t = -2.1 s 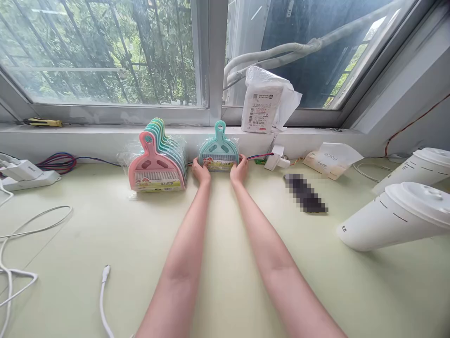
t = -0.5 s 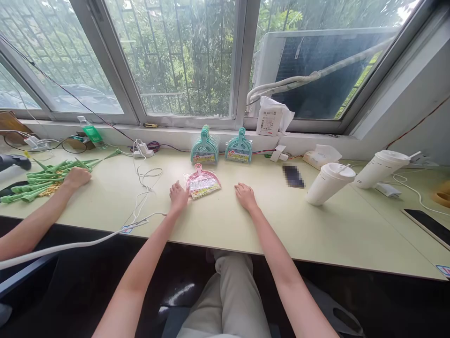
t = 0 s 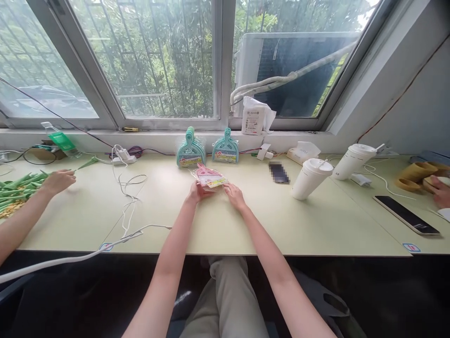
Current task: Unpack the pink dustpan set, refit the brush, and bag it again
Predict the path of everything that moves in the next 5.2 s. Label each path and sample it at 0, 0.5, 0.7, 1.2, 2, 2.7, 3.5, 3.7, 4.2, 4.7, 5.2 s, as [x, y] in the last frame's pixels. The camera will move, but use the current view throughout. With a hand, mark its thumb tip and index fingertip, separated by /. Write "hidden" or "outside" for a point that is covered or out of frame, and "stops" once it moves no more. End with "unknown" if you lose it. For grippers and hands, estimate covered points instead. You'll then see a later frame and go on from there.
pink dustpan: [210, 177] [211, 180] [213, 179] [217, 174] [221, 186] [223, 182] [223, 190] [228, 194] [223, 190] [217, 189] [211, 189]
pink hand brush with white bristles: [210, 177] [210, 179] [212, 178] [216, 174] [219, 185] [223, 181] [222, 190] [223, 195] [220, 192] [220, 190] [254, 188]
clear plastic bag: [210, 177] [211, 180] [213, 180] [217, 177] [214, 183] [174, 180] stops
colorful label card: [215, 182] [215, 184] [216, 184] [223, 180] [227, 187] [229, 183] [263, 179] stops
left hand: [202, 178]/[210, 181] [204, 181]/[207, 180] [208, 185]/[209, 181] [212, 186]/[211, 178] [206, 182]/[206, 180] [210, 176]/[211, 173] [215, 180]/[218, 179] [220, 183]/[225, 182] [218, 181]/[222, 179] [216, 182]/[216, 178] [201, 184]/[200, 181]
right hand: [226, 187]/[224, 185] [221, 188]/[217, 186] [220, 189]/[216, 186] [229, 182]/[225, 186] [230, 184]/[233, 179] [234, 182]/[236, 178] [238, 181]/[236, 179] [227, 186]/[228, 188] [233, 181]/[228, 185] [222, 181]/[226, 183] [257, 177]/[257, 179]

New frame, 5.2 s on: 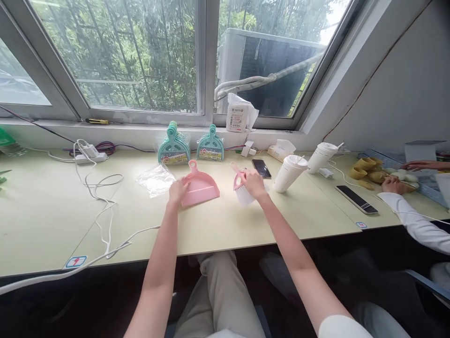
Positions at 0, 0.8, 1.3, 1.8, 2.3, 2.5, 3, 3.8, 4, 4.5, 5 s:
pink dustpan: [198, 188] [200, 193] [201, 193] [213, 189] [221, 192] [220, 188] [219, 192] [214, 191] [212, 187] [201, 178] [202, 182]
pink hand brush with white bristles: [242, 185] [234, 194] [237, 193] [236, 189] [217, 192] [217, 187] [216, 191] [214, 192] [212, 187] [201, 177] [202, 183]
colorful label card: [250, 176] [250, 176] [250, 176] [250, 176] [250, 176] [250, 176] [250, 176] [250, 176] [250, 176] [237, 192] [234, 194]
left hand: [188, 183]/[186, 180] [179, 178]/[182, 181] [188, 183]/[187, 187] [201, 188]/[198, 196] [202, 192]/[207, 184] [202, 190]/[207, 188] [201, 191]/[205, 193] [198, 180]/[194, 172] [202, 180]/[204, 177] [199, 183]/[194, 178] [197, 182]/[194, 176]
right hand: [244, 174]/[244, 176] [244, 181]/[241, 184] [232, 186]/[236, 187] [233, 183]/[234, 183] [215, 188]/[214, 188] [214, 189]/[214, 189] [215, 188]/[214, 191] [209, 182]/[211, 182] [223, 171]/[222, 170] [240, 194]/[238, 192] [231, 201]/[229, 194]

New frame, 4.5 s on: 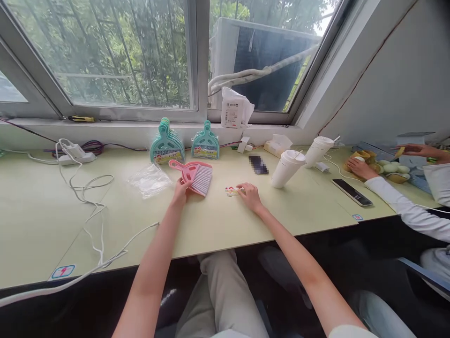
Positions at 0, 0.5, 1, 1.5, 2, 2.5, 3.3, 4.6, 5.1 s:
pink dustpan: [196, 177] [197, 181] [197, 178] [200, 180] [199, 181] [200, 182] [209, 184] [203, 178] [206, 174]
pink hand brush with white bristles: [196, 176] [197, 182] [196, 178] [197, 179] [197, 179] [198, 181] [207, 184] [202, 177] [205, 173]
clear plastic bag: [150, 180] [150, 180] [150, 180] [150, 180] [150, 180] [149, 182] [170, 183] [191, 163] [198, 170]
colorful label card: [233, 191] [231, 193] [202, 180] [204, 184] [204, 187] [205, 187] [215, 185] [209, 182] [211, 180]
left hand: [194, 182]/[188, 177] [192, 181]/[188, 175] [191, 179]/[189, 174] [199, 186]/[193, 174] [196, 189]/[193, 173] [168, 182]/[165, 177] [183, 188]/[183, 185] [186, 175]/[186, 169] [201, 179]/[199, 168]
right hand: [237, 192]/[235, 190] [228, 199]/[226, 193] [200, 183]/[201, 173] [206, 180]/[213, 171] [206, 184]/[207, 182] [207, 186]/[209, 183] [216, 186]/[216, 181] [211, 183]/[211, 180] [212, 180]/[214, 178]

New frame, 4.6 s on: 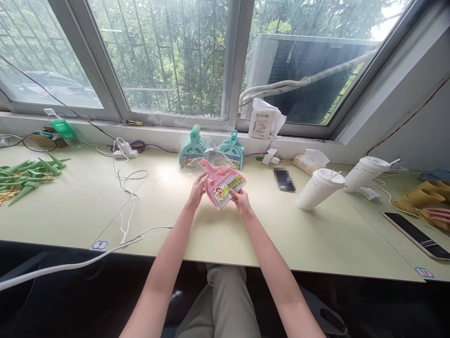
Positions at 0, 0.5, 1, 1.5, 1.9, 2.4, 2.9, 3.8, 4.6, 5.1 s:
pink dustpan: [224, 184] [227, 181] [231, 179] [224, 185] [223, 183] [226, 181] [231, 179] [231, 178] [224, 176] [223, 179]
pink hand brush with white bristles: [223, 183] [227, 180] [230, 178] [223, 183] [222, 181] [225, 179] [230, 179] [230, 177] [224, 175] [223, 178]
clear plastic bag: [214, 168] [220, 176] [225, 175] [223, 179] [223, 179] [226, 179] [230, 177] [230, 178] [224, 176] [223, 179]
left hand: [208, 179]/[209, 173] [221, 185]/[221, 174] [221, 185]/[210, 176] [216, 186]/[216, 175] [222, 190]/[227, 183] [227, 190]/[226, 180] [224, 183]/[225, 177] [224, 186]/[220, 177] [218, 184]/[214, 173] [215, 186]/[216, 180]

